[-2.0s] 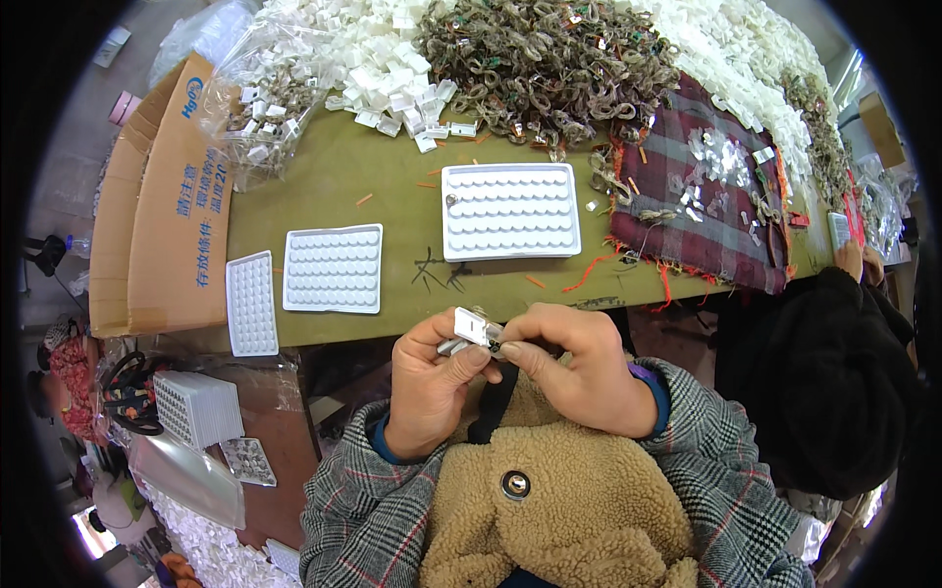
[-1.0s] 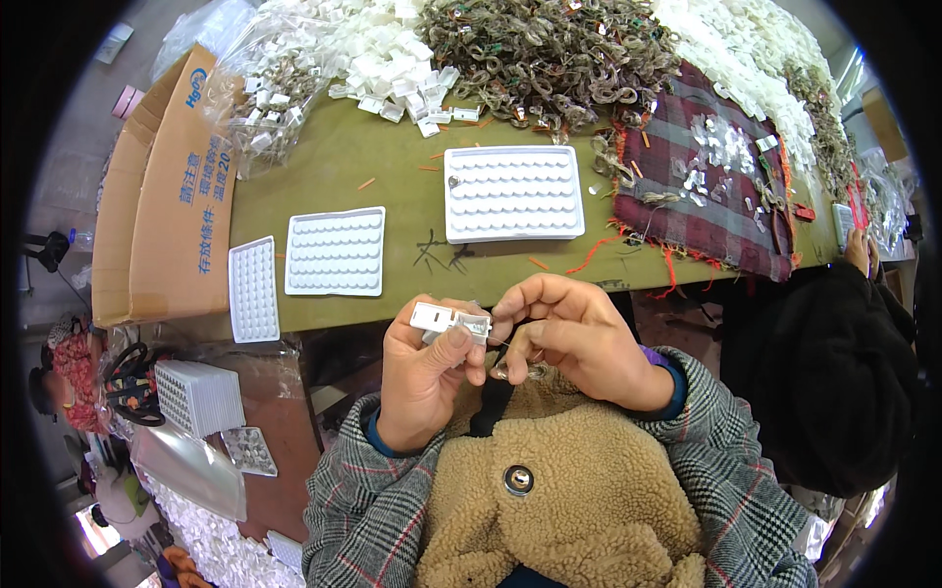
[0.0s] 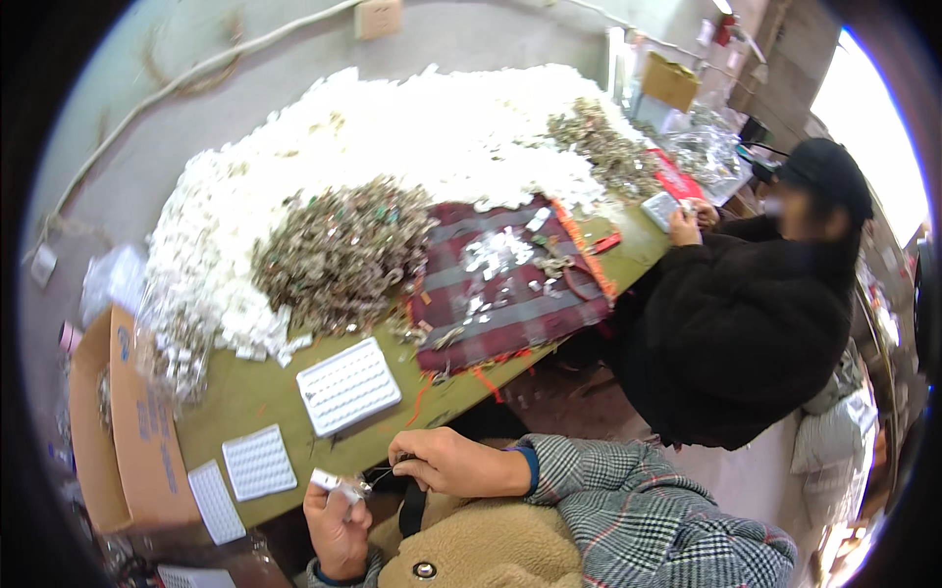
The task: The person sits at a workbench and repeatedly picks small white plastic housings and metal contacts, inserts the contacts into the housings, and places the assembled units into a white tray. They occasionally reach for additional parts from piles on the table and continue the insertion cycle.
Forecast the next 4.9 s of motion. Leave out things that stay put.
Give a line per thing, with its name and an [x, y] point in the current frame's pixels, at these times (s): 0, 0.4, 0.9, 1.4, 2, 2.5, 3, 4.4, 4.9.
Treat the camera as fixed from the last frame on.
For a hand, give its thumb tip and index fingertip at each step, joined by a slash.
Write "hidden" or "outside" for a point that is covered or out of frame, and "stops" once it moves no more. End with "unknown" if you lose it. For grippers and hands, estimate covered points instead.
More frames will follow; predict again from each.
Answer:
white hinged plastic housing: [337, 485] [345, 480] [354, 477] [356, 477] [355, 472] [351, 468] [379, 495] [350, 486] [367, 499]
coiled wire light string: [395, 466] [556, 259] [547, 261] stops
coiled wire light string: [449, 338] [449, 338] [449, 338] [449, 338] [449, 338] [440, 396] [328, 472] [329, 470] [339, 474]
left hand: [333, 483]/[334, 479] [336, 481]/[346, 477] [347, 482]/[355, 469] [349, 483]/[352, 468] [353, 482]/[358, 465] [358, 480]/[355, 467] [382, 498]/[367, 487] [373, 489]/[360, 481] [386, 496]/[366, 489]
right hand: [398, 473]/[398, 464] [546, 265]/[547, 263] [544, 256]/[552, 246] [543, 277]/[545, 272] [455, 385]/[451, 373] [437, 405]/[429, 392] [389, 487]/[388, 488] [388, 487]/[368, 474] [396, 483]/[392, 478]

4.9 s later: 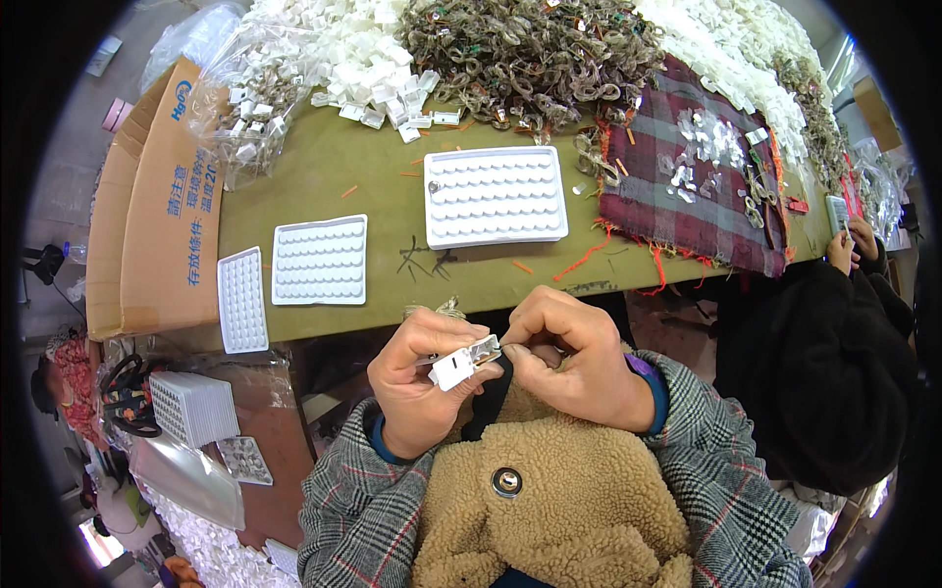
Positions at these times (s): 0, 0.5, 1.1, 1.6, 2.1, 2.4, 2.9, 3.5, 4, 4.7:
white hinged plastic housing: [465, 362] [468, 322] [476, 300] [429, 266] [477, 274] [466, 267] [439, 294] [411, 370] [335, 304] [266, 349]
empty white plastic tray: [495, 197] [495, 197] [495, 197] [495, 197] [503, 196] [541, 151] [469, 161] [326, 267] [312, 264] [243, 302]
empty white plastic tray: [319, 260] [319, 260] [319, 260] [319, 260] [319, 260] [319, 260] [319, 260] [319, 260] [315, 267] [251, 300]
coiled wire light string: [439, 312] hidden hidden [465, 286] [475, 288] [482, 290] [475, 310] [442, 383] [389, 328] [346, 324]
left hand: [493, 365]/[470, 347] [453, 334]/[484, 318] [468, 316]/[480, 305] [432, 283]/[421, 240] [477, 294]/[436, 226] [467, 284]/[443, 228] [435, 314]/[442, 279] [402, 387]/[414, 364] [328, 318]/[336, 292] [272, 365]/[267, 345]
right hand: [511, 351]/[512, 343] [511, 334]/[515, 316] [497, 294]/[496, 284] [555, 167]/[554, 149] [558, 207]/[566, 180] [596, 177]/[597, 168] [536, 199]/[543, 163] [387, 281]/[382, 195] [350, 246]/[339, 207] [257, 298]/[271, 281]

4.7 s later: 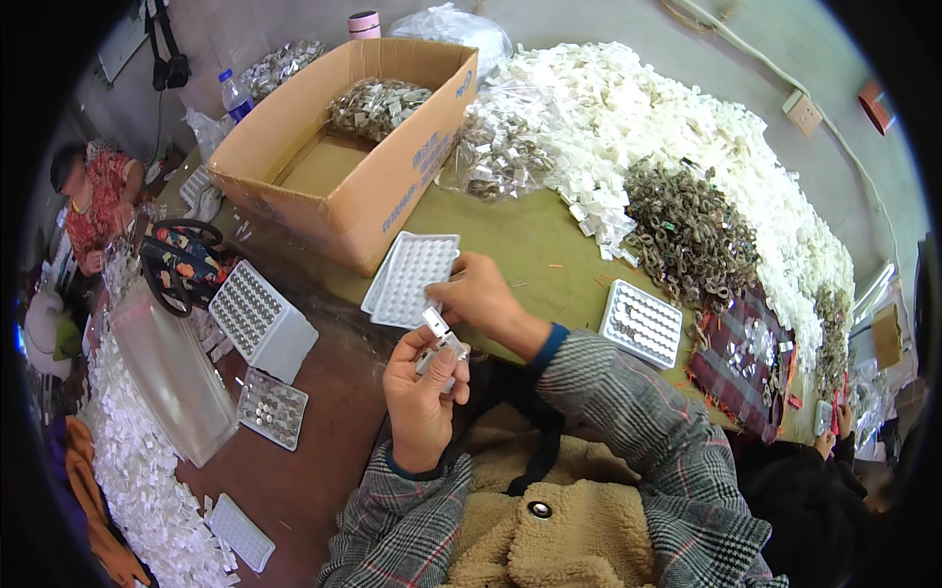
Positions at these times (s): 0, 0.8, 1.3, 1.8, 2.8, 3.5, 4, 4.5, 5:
white hinged plastic housing: [445, 332] [426, 299] [567, 366] [601, 350] [617, 390] [579, 373] [580, 370] [577, 371] [588, 380]
coiled wire light string: [490, 352] [455, 330] [586, 400] [615, 379] hidden [602, 403] [602, 399] [593, 404] hidden
silver button cell: [625, 349] [625, 349] [625, 349] [625, 349] [625, 349] [625, 349] [618, 359] [616, 368] [617, 385]
left hand: [449, 348]/[440, 329] [421, 301]/[427, 292] [560, 369]/[567, 368] [596, 354]/[600, 354] [607, 400]/[616, 392] [578, 378]/[583, 375] [578, 377]/[585, 371] [568, 379]/[576, 373] [581, 395]/[589, 385]
right hand: [428, 287]/[440, 282] [603, 409]/[614, 408] [657, 369]/[662, 364] [671, 360]/[675, 346] [634, 410]/[640, 387] [625, 369]/[626, 353] [612, 374]/[614, 358] [607, 378]/[611, 366] [601, 397]/[605, 386]

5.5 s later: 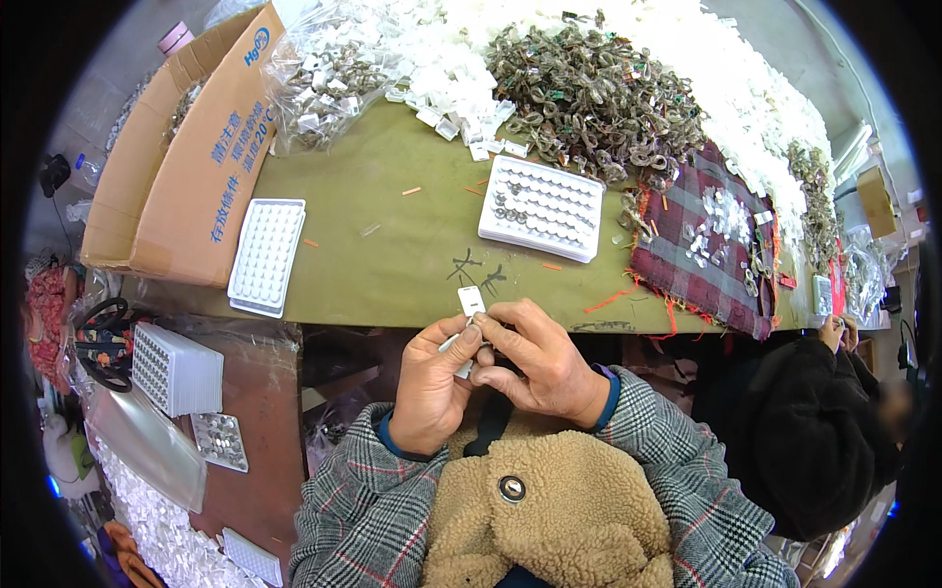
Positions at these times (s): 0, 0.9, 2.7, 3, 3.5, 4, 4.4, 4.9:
white hinged plastic housing: [473, 310] [521, 365] [563, 334] [564, 339] [563, 333] [546, 343] [550, 336] [503, 289]
coiled wire light string: hidden hidden [582, 346] [583, 347] [584, 337] [564, 322] [548, 310] [526, 294]
small clear plastic tab: hidden hidden [668, 258] [668, 258] [596, 326] [562, 337] hidden hidden
left hand: [471, 329]/[480, 319] [503, 367]/[514, 360] [550, 316]/[554, 325] [556, 323]/[557, 332] [547, 325]/[565, 313] [534, 337]/[550, 324] [541, 333]/[552, 319] [495, 288]/[508, 272]
right hand: [483, 366]/[479, 321] [522, 365]/[518, 350] [684, 273]/[683, 258] [674, 272]/[679, 262] [611, 325]/[613, 318] [568, 342]/[573, 335] [575, 335]/[579, 327] [552, 210]/[550, 201]

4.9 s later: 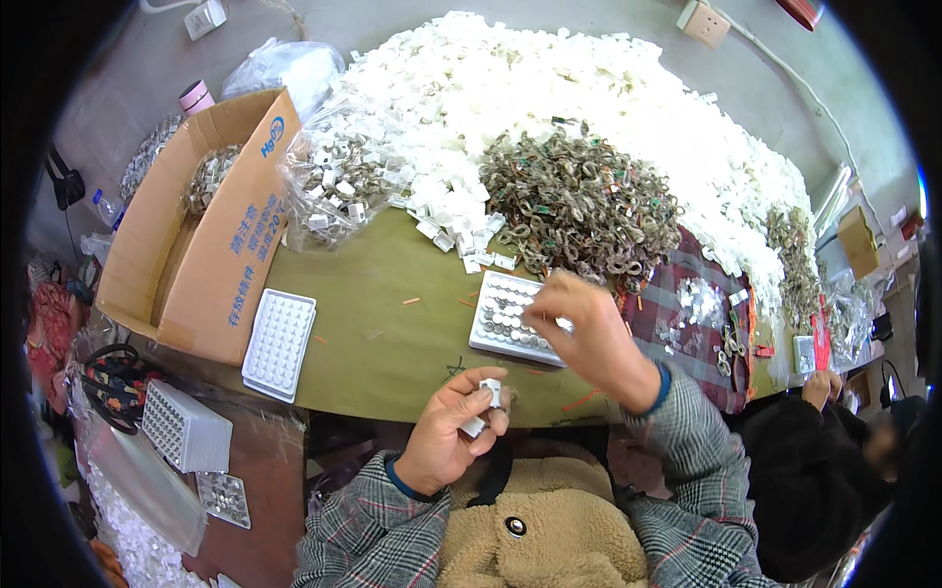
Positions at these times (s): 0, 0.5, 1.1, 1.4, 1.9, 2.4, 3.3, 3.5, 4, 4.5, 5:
white hinged plastic housing: [490, 392] [461, 399] hidden hidden hidden hidden hidden hidden hidden hidden hidden
white hinged plastic housing: [503, 262] [501, 333] [496, 426] [490, 408] [502, 412] [527, 401] [509, 420] [496, 423] [507, 441] [533, 471] [513, 440]
coiled wire light string: [509, 397] [487, 398] [520, 442] [518, 431] [530, 429] hidden hidden hidden hidden hidden hidden
coiled wire light string with green board: hidden hidden hidden [606, 326] [611, 323] [637, 310] [551, 431] [538, 435] [524, 418] [509, 429] [532, 444]
left hand: [483, 392]/[495, 378] [450, 376]/[465, 375] [486, 431]/[504, 429] [483, 419]/[501, 403] [497, 426]/[513, 409] [527, 415]/[542, 407] [507, 430]/[528, 418] [495, 433]/[512, 422] [515, 458]/[518, 441] [541, 482]/[541, 465] [521, 459]/[525, 438]
right hand: [534, 323]/[532, 315] [496, 266]/[494, 261] [594, 378]/[600, 367] [619, 335]/[623, 330] [625, 328]/[631, 331] [649, 324]/[647, 333] [557, 446]/[560, 451] [555, 445]/[552, 442] [568, 412]/[570, 402] [547, 435]/[549, 426] [544, 463]/[541, 454]

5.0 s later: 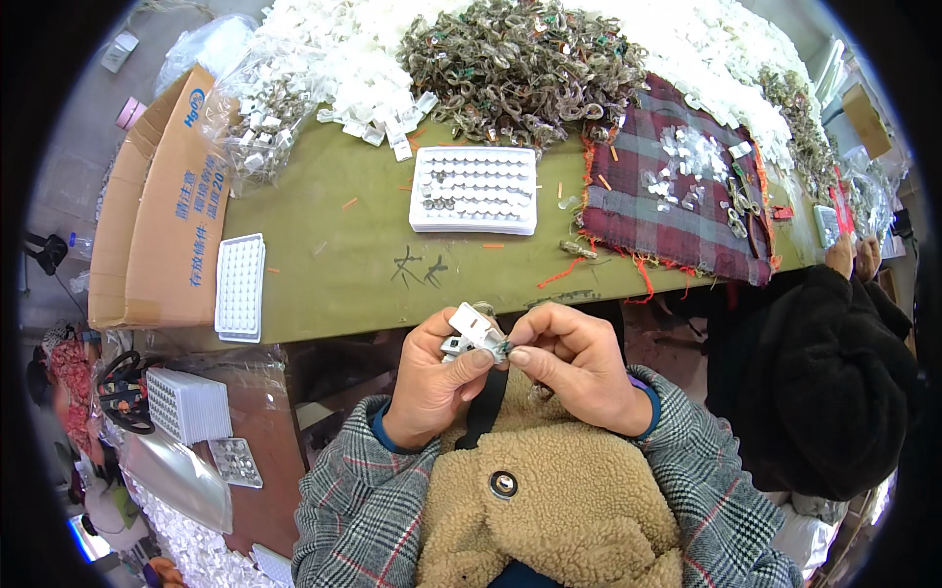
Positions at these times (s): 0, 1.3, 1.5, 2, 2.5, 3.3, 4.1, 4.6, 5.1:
white hinged plastic housing: [480, 332] [463, 348] [463, 343] [478, 323] [484, 316] [459, 279] [459, 273] [452, 279] [460, 277]
coiled wire light string with green board: [497, 332] [438, 302] [456, 304] hidden hidden [503, 298] [502, 292] [493, 299] [489, 309]
left hand: [485, 353]/[490, 326] [490, 357]/[471, 336] [484, 354]/[475, 334] [465, 338]/[487, 318] [477, 333]/[483, 322] [449, 294]/[464, 280] [448, 288]/[461, 274] [442, 294]/[452, 281] [453, 295]/[459, 281]
right hand: [515, 356]/[512, 344] [513, 350]/[514, 343] [506, 351]/[511, 348] [514, 336]/[518, 324] [507, 316]/[506, 306] [526, 225]/[530, 212] [536, 218]/[526, 202] [529, 214]/[520, 200] [497, 289]/[486, 270]

